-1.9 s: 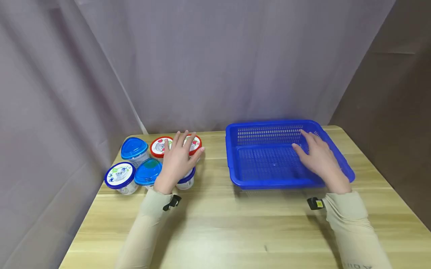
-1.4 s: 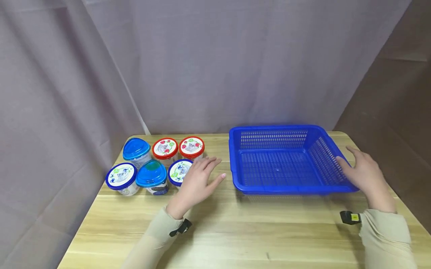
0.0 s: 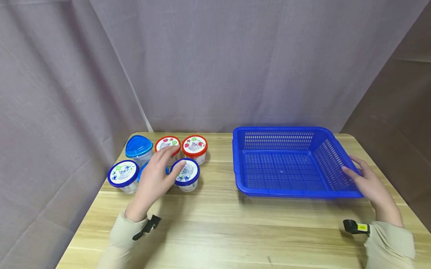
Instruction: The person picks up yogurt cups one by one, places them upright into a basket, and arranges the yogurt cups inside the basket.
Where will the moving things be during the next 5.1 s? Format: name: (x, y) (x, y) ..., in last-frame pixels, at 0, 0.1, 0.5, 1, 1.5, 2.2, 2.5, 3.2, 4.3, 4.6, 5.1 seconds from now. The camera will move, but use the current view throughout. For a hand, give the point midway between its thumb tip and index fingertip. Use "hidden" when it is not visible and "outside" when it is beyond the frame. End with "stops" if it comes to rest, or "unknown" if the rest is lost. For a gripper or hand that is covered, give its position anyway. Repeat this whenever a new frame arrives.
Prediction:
round yogurt cup with dark blue rimmed lid: (125, 176) (125, 176) (125, 176) (125, 176) (125, 176) (127, 176) (127, 176) (127, 176) (126, 176) (124, 175) (116, 165)
left hand: (190, 155) (180, 152) (144, 146) (130, 157) (129, 166) (128, 172) (128, 173) (129, 175) (130, 175) (125, 173) (117, 163)

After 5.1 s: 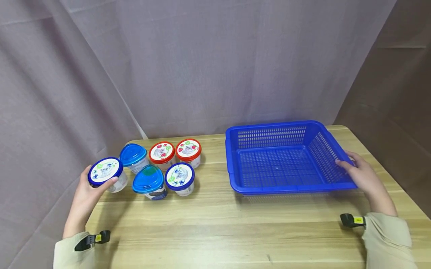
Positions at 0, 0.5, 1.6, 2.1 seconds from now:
round yogurt cup with dark blue rimmed lid: (108, 175) (105, 160) (132, 122) (165, 101)
left hand: (110, 172) (107, 157) (134, 117) (166, 97)

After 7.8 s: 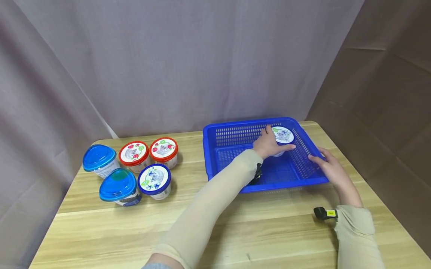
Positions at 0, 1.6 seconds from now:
left hand: (287, 136) (279, 128)

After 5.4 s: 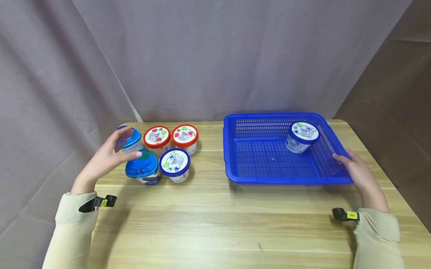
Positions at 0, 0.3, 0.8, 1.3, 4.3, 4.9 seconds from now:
triangular yogurt cup with light blue lid: (143, 167) (143, 167) (143, 167) (144, 167) (130, 151) (149, 132)
left hand: (145, 140) (144, 150) (146, 157) (147, 161) (134, 146) (154, 127)

